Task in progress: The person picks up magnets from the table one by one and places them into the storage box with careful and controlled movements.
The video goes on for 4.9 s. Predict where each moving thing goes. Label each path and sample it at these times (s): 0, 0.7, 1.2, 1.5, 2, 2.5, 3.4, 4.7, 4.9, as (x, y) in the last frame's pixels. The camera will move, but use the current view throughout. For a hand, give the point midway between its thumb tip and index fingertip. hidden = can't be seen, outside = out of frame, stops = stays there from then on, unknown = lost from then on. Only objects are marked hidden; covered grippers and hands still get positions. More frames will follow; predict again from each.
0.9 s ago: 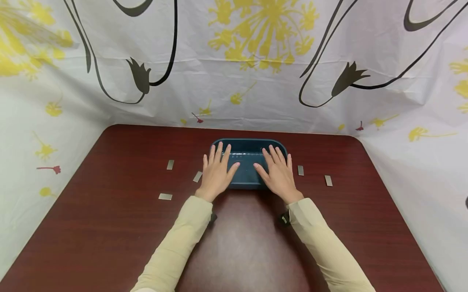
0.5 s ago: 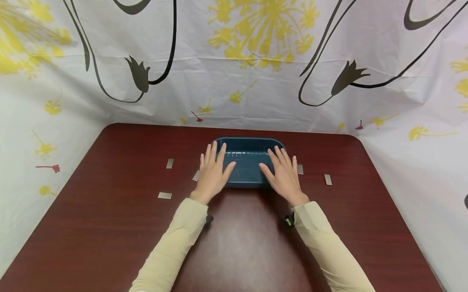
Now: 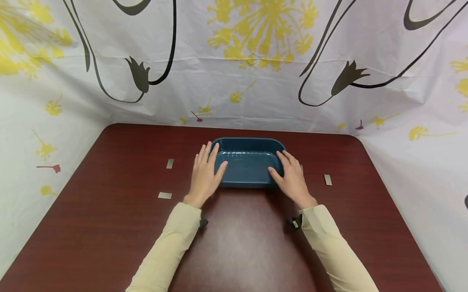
left hand: (226, 153) (209, 160) (195, 164) (189, 167) (177, 173) (175, 179) (170, 186) (170, 192) (171, 194)
right hand: (278, 161) (289, 167) stops

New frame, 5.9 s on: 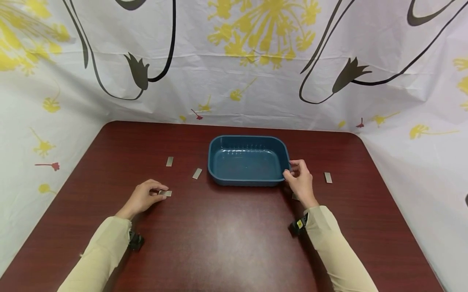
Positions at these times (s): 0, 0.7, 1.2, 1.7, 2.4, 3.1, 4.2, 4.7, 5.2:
small rectangular silver magnet: (166, 193) (166, 192) (166, 192) (167, 191) (167, 190) (166, 187) (167, 181) (176, 179) (188, 175)
left hand: (170, 193) (170, 193) (170, 193) (169, 191) (170, 190) (169, 188) (170, 180) (180, 177) (191, 175)

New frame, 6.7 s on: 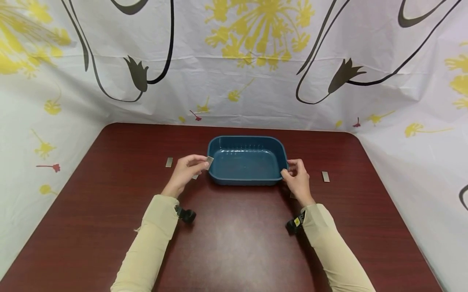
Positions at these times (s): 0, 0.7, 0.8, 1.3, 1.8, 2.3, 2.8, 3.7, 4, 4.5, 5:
small rectangular silver magnet: (209, 162) (220, 156) (221, 157) (233, 155) (240, 156) (242, 156) (244, 159) (244, 159) (244, 159) (244, 164) (244, 164)
left hand: (211, 161) (223, 156) (224, 155) (236, 154) (242, 155) (245, 155) (247, 158) (248, 162) (247, 162) (247, 160) (248, 155)

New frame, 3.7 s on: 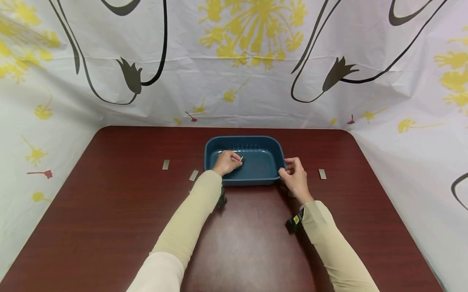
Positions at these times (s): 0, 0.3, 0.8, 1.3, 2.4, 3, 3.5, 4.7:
left hand: (245, 162) (245, 162) (244, 160) (245, 155) (244, 155) (238, 153) (226, 152) unknown

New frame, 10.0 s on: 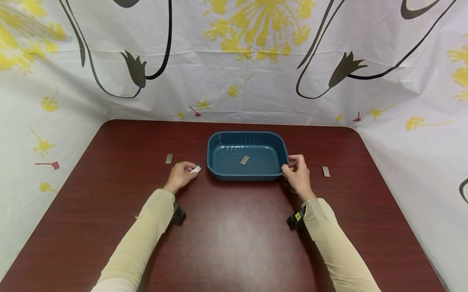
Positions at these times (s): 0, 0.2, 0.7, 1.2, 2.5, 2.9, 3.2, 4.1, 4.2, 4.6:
small rectangular silver magnet: (196, 170) (197, 170) (197, 169) (197, 169) (198, 166) (197, 164) (196, 162) (200, 157) (200, 157) (205, 155)
left hand: (201, 171) (200, 171) (201, 171) (201, 170) (202, 169) (200, 166) (200, 163) (203, 156) (203, 156) (209, 154)

